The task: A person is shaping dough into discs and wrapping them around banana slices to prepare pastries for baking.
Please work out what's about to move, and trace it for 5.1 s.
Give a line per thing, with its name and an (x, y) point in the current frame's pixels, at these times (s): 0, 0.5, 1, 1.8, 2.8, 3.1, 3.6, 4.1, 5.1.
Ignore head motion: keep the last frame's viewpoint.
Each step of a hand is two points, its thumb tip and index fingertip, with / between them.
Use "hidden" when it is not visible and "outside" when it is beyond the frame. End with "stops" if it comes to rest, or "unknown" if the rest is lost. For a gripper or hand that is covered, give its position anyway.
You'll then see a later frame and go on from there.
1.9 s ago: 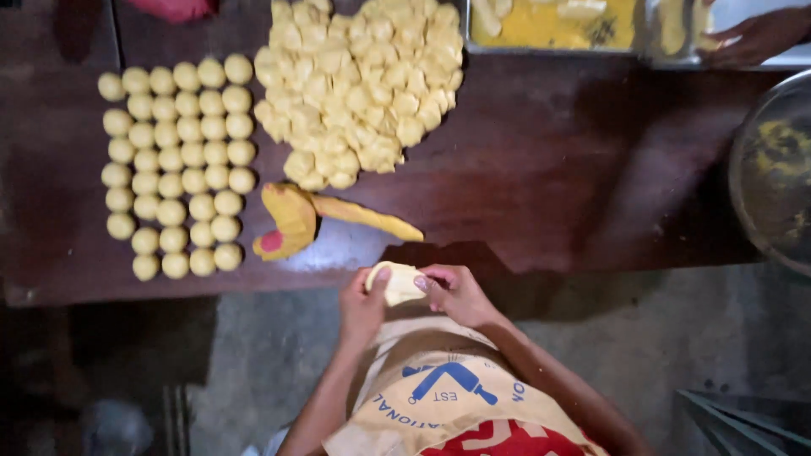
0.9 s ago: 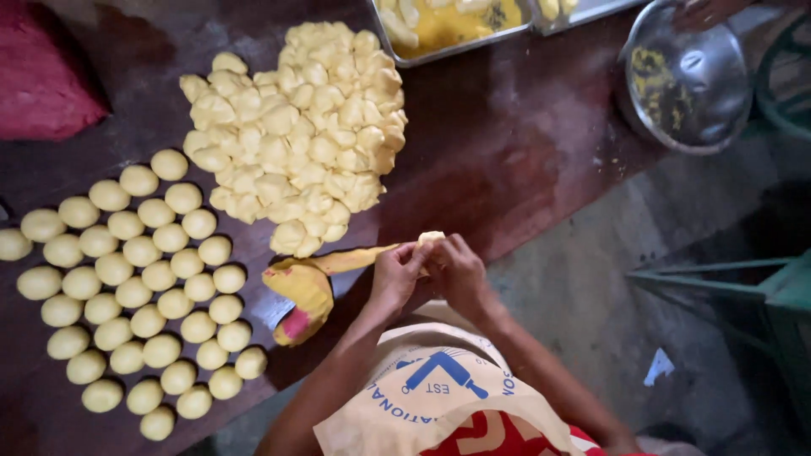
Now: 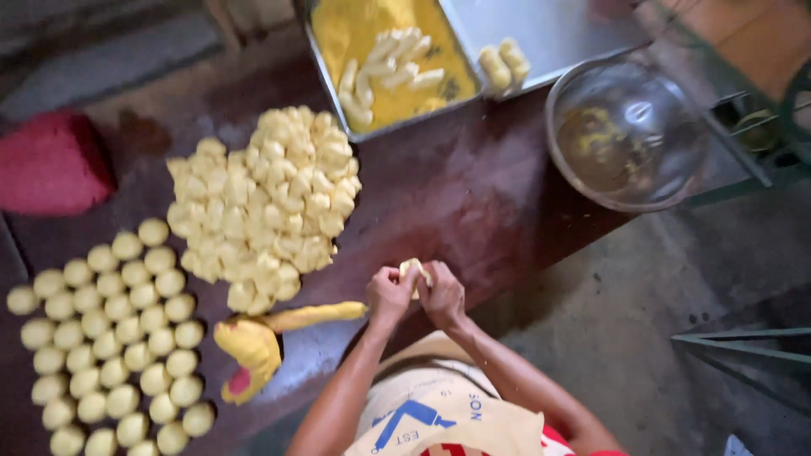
pale dough piece: (412, 272) (406, 275) (409, 277) (406, 268) (412, 278) (414, 281) (411, 287) (387, 301) (390, 242)
left hand: (412, 269)/(401, 276) (400, 285)/(404, 273) (426, 313)/(424, 297) (396, 263)/(393, 263) (404, 285)/(400, 271) (405, 285)/(403, 271) (406, 297)/(405, 279) (376, 341)/(372, 308) (245, 249)/(238, 242)
right hand: (417, 274)/(422, 271) (407, 310)/(404, 282) (406, 252)/(415, 239) (408, 242)/(408, 224) (412, 285)/(416, 266) (417, 287)/(418, 268) (416, 299)/(416, 276) (388, 327)/(396, 282) (381, 222)/(396, 203)

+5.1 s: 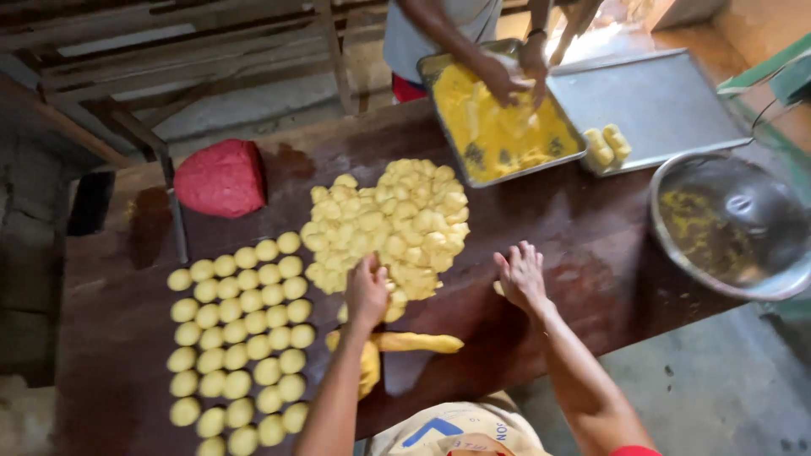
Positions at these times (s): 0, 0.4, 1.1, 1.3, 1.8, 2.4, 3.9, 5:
pale dough piece: (501, 288) (525, 287) hidden hidden hidden hidden hidden hidden
pale dough piece: hidden (392, 301) (471, 342) (436, 390) (369, 385) (512, 342) (501, 349) (498, 335)
left hand: (384, 272)/(377, 264) (399, 301)/(386, 293) (465, 338)/(465, 344) (434, 383)/(429, 388) (367, 380)/(371, 381) (515, 338)/(512, 331) (554, 400)/(529, 352) (496, 333)/(486, 319)
right hand: (496, 267)/(511, 253) (525, 289)/(528, 276) (476, 340)/(471, 345) (461, 378)/(453, 368) (442, 347)/(440, 335) (543, 338)/(535, 326) (462, 303)/(482, 267) (502, 336)/(509, 314)

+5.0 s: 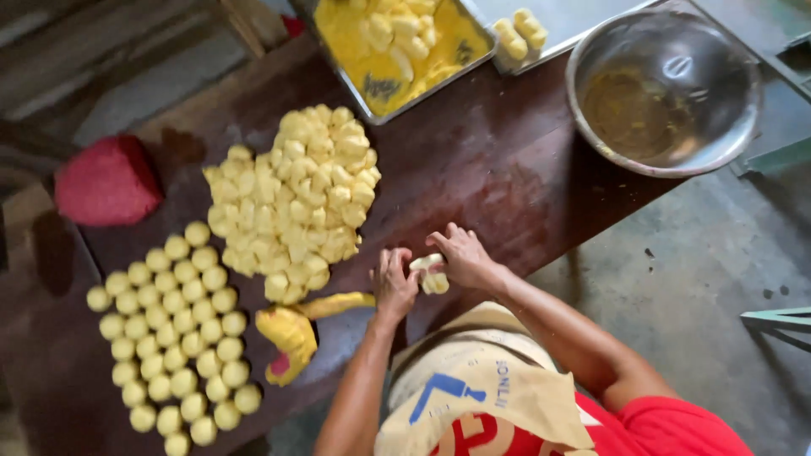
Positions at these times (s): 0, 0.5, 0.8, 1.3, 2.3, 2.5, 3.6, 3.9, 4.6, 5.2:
pale dough piece: (431, 272) (433, 267) (434, 268) (451, 278) (459, 281) (471, 206) (407, 51) stops
pale dough piece: hidden hidden hidden hidden hidden (276, 275) (299, 391) (283, 386) (431, 295) (420, 273)
left hand: (424, 272)/(412, 260) (424, 281)/(419, 267) (424, 286)/(421, 272) (425, 293)/(414, 269) (281, 291)/(264, 274) (284, 274)/(270, 263) (300, 392)/(303, 396) (280, 390)/(285, 391) (428, 295)/(424, 286) (413, 269)/(406, 276)
right hand: (432, 273)/(436, 249) (438, 280)/(438, 262) (437, 283)/(436, 266) (431, 300)/(416, 252) (436, 296)/(438, 283) (446, 211)/(452, 208) (358, 319)/(360, 292) (350, 304)/(348, 289) (446, 293)/(440, 276) (428, 273)/(425, 262)

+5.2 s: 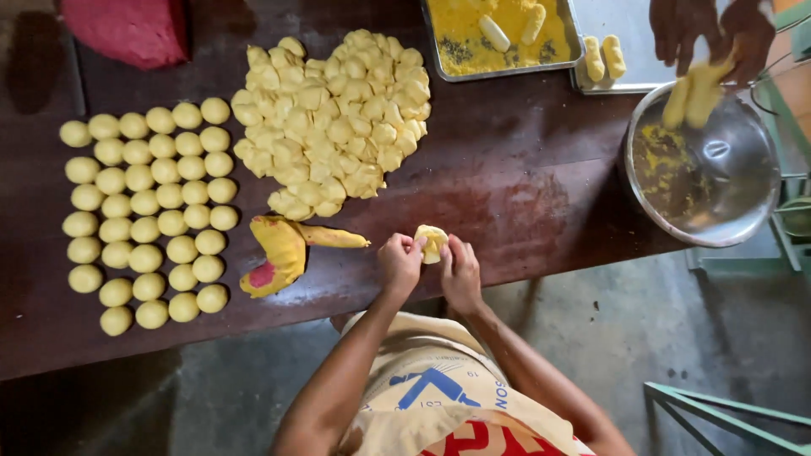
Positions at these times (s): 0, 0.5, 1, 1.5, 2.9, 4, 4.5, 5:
pale dough piece: (431, 243) (426, 244) (435, 257) (427, 245) (439, 254) (443, 201) (453, 237) outside
left hand: (423, 238)/(412, 241) (430, 255)/(429, 253) (482, 303)/(454, 260) (426, 233)/(422, 223) (428, 259)/(428, 246) (298, 317)/(291, 303) (371, 288)/(365, 273) (397, 264)/(390, 254)
right hand: (442, 245)/(442, 234) (441, 234)/(443, 231) (391, 204)/(422, 164) (439, 243)/(432, 222) (439, 262)/(438, 243) (409, 161)/(439, 132) (461, 221)/(466, 221) (468, 207)/(464, 214)

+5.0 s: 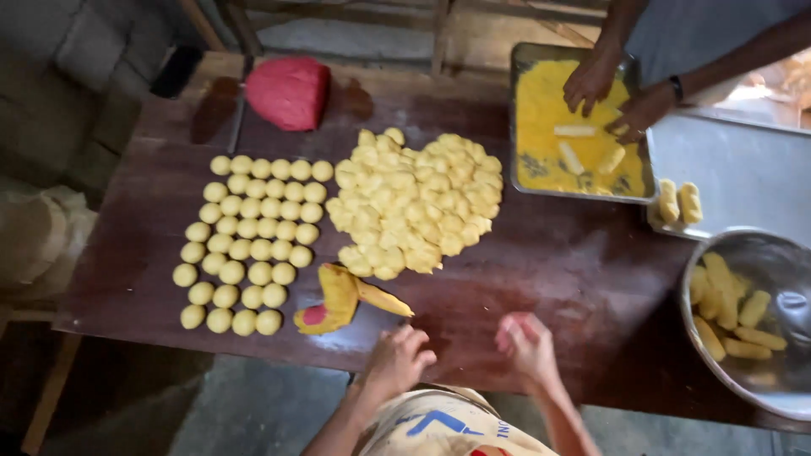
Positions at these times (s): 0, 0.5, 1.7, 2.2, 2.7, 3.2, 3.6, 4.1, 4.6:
pale dough piece: hidden hidden (365, 380) (320, 354) (441, 351) (470, 326) stops
left hand: (431, 352)/(428, 341) (386, 200)/(387, 177) (357, 377)/(359, 378) (318, 350)/(319, 348) (446, 351)/(441, 339) (467, 327)/(461, 325) (467, 340)/(469, 332) (495, 398)/(488, 359) (481, 368)/(481, 343)
right hand: (510, 319)/(506, 324) (428, 356)/(435, 347) (403, 346)/(405, 332) (393, 316)/(397, 306) (458, 376)/(463, 344) (477, 332)/(482, 320) (463, 366)/(471, 339) (451, 301)/(479, 278) (461, 278)/(469, 265)

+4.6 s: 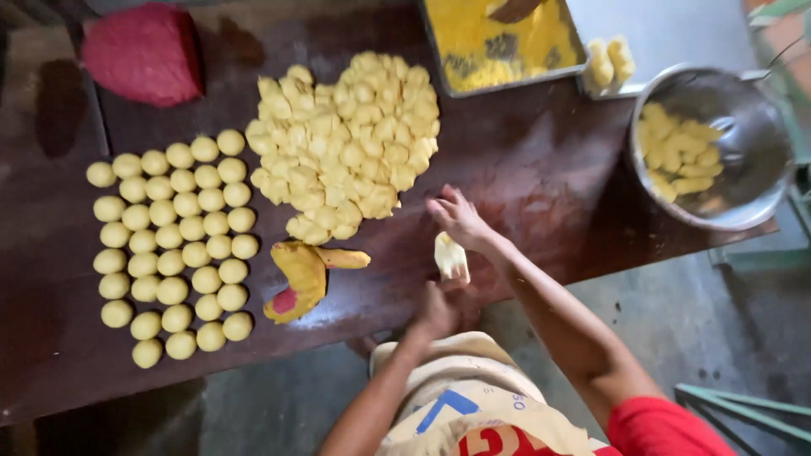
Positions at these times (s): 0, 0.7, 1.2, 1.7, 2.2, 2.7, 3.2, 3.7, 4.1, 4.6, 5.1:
pale dough piece: (450, 257) (453, 260) (454, 267) (456, 273) (450, 281) (460, 222) (466, 272) outside stops
left hand: (472, 287)/(464, 263) (446, 260)/(440, 255) (447, 270)/(446, 258) (446, 281)/(449, 261) (434, 302)/(435, 267) (304, 341)/(298, 332) (343, 315)/(336, 303) (426, 311)/(417, 296) (374, 255)/(371, 255) (323, 123)/(322, 90) (334, 158)/(320, 131)
right hand: (425, 207)/(428, 191) (462, 262)/(464, 244) (462, 274)/(464, 257) (456, 281)/(457, 259) (441, 292)/(436, 255) (431, 196)/(455, 163) (471, 254)/(465, 256) (480, 242)/(475, 252) (474, 255)/(475, 247) (423, 292)/(430, 279) (410, 278)/(408, 258)

